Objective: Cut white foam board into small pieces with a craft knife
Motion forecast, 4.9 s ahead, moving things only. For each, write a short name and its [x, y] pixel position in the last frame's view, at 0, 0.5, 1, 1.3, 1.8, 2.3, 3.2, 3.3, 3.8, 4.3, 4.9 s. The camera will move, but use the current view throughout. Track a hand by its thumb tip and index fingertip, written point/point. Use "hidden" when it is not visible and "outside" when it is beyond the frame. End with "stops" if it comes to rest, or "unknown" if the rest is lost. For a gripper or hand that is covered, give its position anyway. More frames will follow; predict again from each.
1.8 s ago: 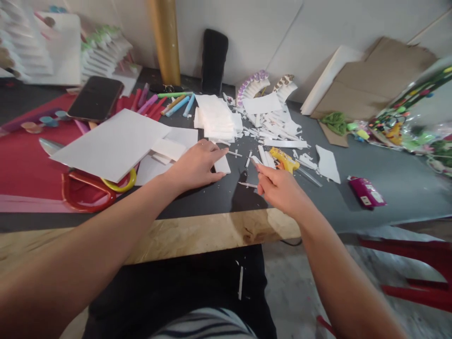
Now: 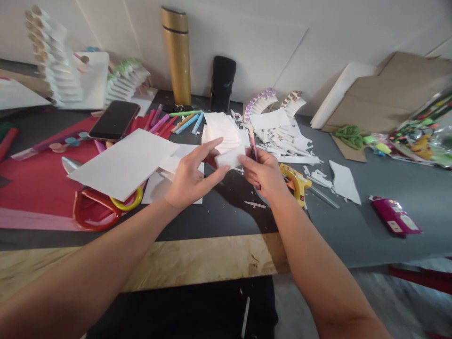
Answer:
pink craft knife: [254, 149] [251, 150] [275, 145] [272, 144] [270, 144] [274, 142] [246, 151] [239, 152] [266, 164] [249, 166] [224, 150]
small white foam rectangle: [225, 159] [229, 159] [229, 155] [204, 134] [144, 133] hidden hidden hidden [191, 150] stops
small white foam square: [239, 156] [241, 156] [257, 141] [254, 144] [249, 149] [254, 147] [228, 174] [229, 181] [247, 175] [227, 170] hidden
left hand: [227, 169]/[229, 141] [230, 174]/[231, 152] [229, 169]/[227, 149] [203, 143]/[202, 130] [168, 172]/[176, 143] [189, 173]/[194, 159] [184, 169]/[188, 148] [186, 163]/[190, 144] [197, 153]/[200, 134] [199, 157]/[205, 129] [221, 178]/[222, 174]
right hand: [239, 157]/[246, 158] [238, 156]/[248, 162] [262, 138]/[265, 155] [257, 142]/[262, 154] [254, 144]/[260, 155] [260, 142]/[262, 153] [238, 158]/[240, 165] [231, 162]/[235, 171] [256, 160]/[253, 169] [236, 154]/[237, 164] [216, 148]/[204, 151]

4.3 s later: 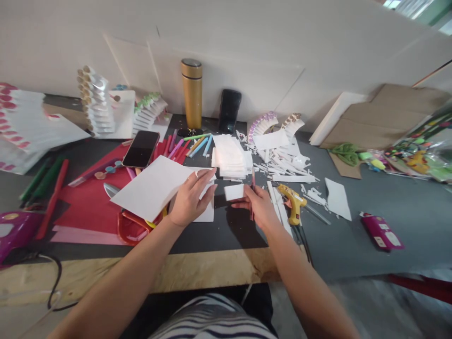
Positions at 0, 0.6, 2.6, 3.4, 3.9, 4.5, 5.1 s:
pink craft knife: [253, 191] [234, 183] [215, 189] hidden hidden [229, 195] [225, 194]
left hand: [214, 187]/[220, 169] [231, 204]/[231, 199] [217, 190]/[221, 189] unknown
right hand: [242, 182]/[243, 189] [228, 183]/[218, 182] [242, 114]/[235, 108] [247, 66]/[242, 66] [215, 55]/[214, 60] [216, 64]/[213, 62] [205, 63]/[212, 60]

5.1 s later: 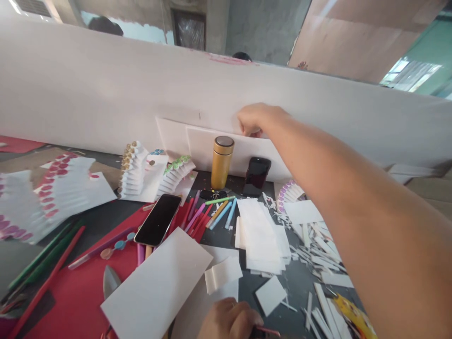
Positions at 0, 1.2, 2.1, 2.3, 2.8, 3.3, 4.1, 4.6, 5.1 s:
pink craft knife: [263, 331] [267, 332] [219, 309] [176, 281] outside outside outside outside outside
large white foam board: [256, 156] [262, 145] outside outside outside outside outside outside outside
left hand: outside/[257, 328] outside/[258, 327] [236, 310]/[236, 319] [194, 286]/[199, 288] outside outside outside outside outside
right hand: [238, 135]/[246, 133] [258, 102]/[265, 105] unknown

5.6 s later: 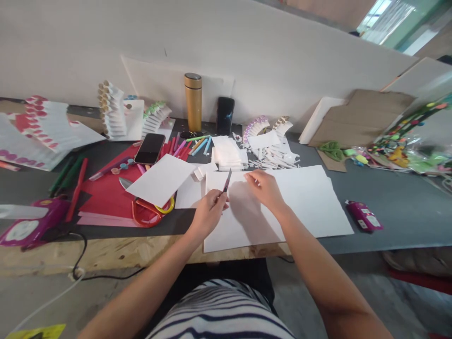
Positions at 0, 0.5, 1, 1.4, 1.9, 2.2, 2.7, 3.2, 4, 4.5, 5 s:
pink craft knife: [225, 186] [254, 184] [258, 193] [259, 194] [254, 191] [250, 185] [250, 183] [245, 181] [244, 180] [246, 187] [252, 203]
small white foam rectangle: [208, 169] [208, 169] [208, 169] [218, 177] [216, 174] stops
left hand: [226, 193]/[229, 203] [221, 185]/[225, 185] [213, 189]/[221, 184] [212, 188]/[215, 182] [213, 192]/[215, 186] [229, 200]/[230, 189] [237, 199]/[238, 187] [238, 198]/[239, 185] [240, 197]/[241, 181] stops
right hand: [247, 176]/[244, 182] [253, 184]/[250, 195] [259, 194]/[257, 204] [253, 197]/[257, 206] [249, 194]/[254, 202] [246, 189]/[248, 196] [252, 190]/[249, 192] [248, 186]/[246, 184] [247, 189]/[246, 186] [250, 194]/[249, 191] [257, 214]/[255, 205]

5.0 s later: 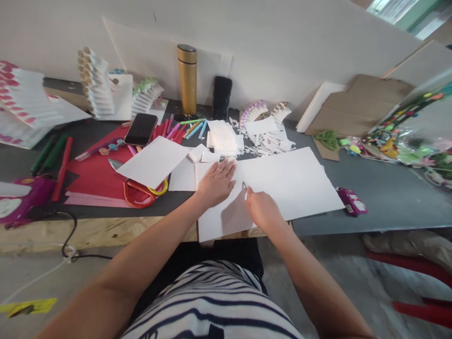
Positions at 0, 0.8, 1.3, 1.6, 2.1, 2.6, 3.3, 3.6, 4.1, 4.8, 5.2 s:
pink craft knife: [246, 187] [253, 215] [258, 229] [258, 231] [281, 247] [282, 209] [428, 40] [269, 134] [256, 157] [242, 171] [237, 166]
large white foam board: [267, 190] [267, 190] [267, 190] [267, 190] [267, 190] [265, 196] [282, 135] [252, 189] [249, 179] [253, 177] [255, 181]
left hand: [235, 180]/[235, 165] [235, 181]/[236, 165] [235, 181]/[236, 164] [235, 180]/[237, 165] [236, 180]/[237, 165] [205, 183]/[228, 171] [223, 165]/[222, 167] [199, 166]/[200, 164] [196, 164]/[195, 164] [209, 137]/[206, 130] [200, 159]/[201, 145]
right hand: [250, 197]/[249, 189] [262, 232]/[258, 216] [266, 249]/[261, 229] [269, 253]/[263, 231] [283, 255]/[273, 237] [290, 219]/[288, 209] [392, 78]/[385, 72] [269, 142]/[266, 147] [255, 162]/[251, 162] [240, 172]/[234, 168] [239, 170]/[232, 166]

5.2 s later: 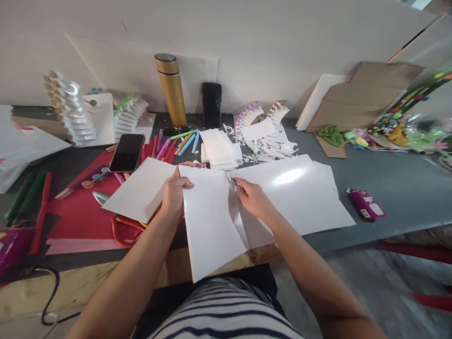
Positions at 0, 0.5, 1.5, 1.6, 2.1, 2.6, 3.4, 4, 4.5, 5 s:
pink craft knife: [237, 183] [236, 181] [232, 181] [231, 181] [232, 190] [233, 180] [237, 189] [241, 201] [239, 203] [244, 219]
large white foam board: [258, 202] [258, 207] [259, 209] [258, 209] [258, 212] [254, 201] [258, 199] [261, 205] [256, 197] [261, 202]
left hand: [193, 186]/[193, 169] [190, 184]/[189, 171] [195, 187]/[189, 175] [194, 186]/[187, 175] [194, 186]/[186, 176] [205, 180]/[203, 164] [205, 179]/[201, 173] stops
right hand: [239, 187]/[231, 183] [237, 185]/[234, 185] [235, 188]/[224, 181] [235, 188]/[224, 180] [239, 200]/[228, 188] [238, 186]/[230, 176] [242, 201]/[237, 187] [248, 216]/[241, 199] [245, 218]/[240, 201] [251, 241]/[245, 219]

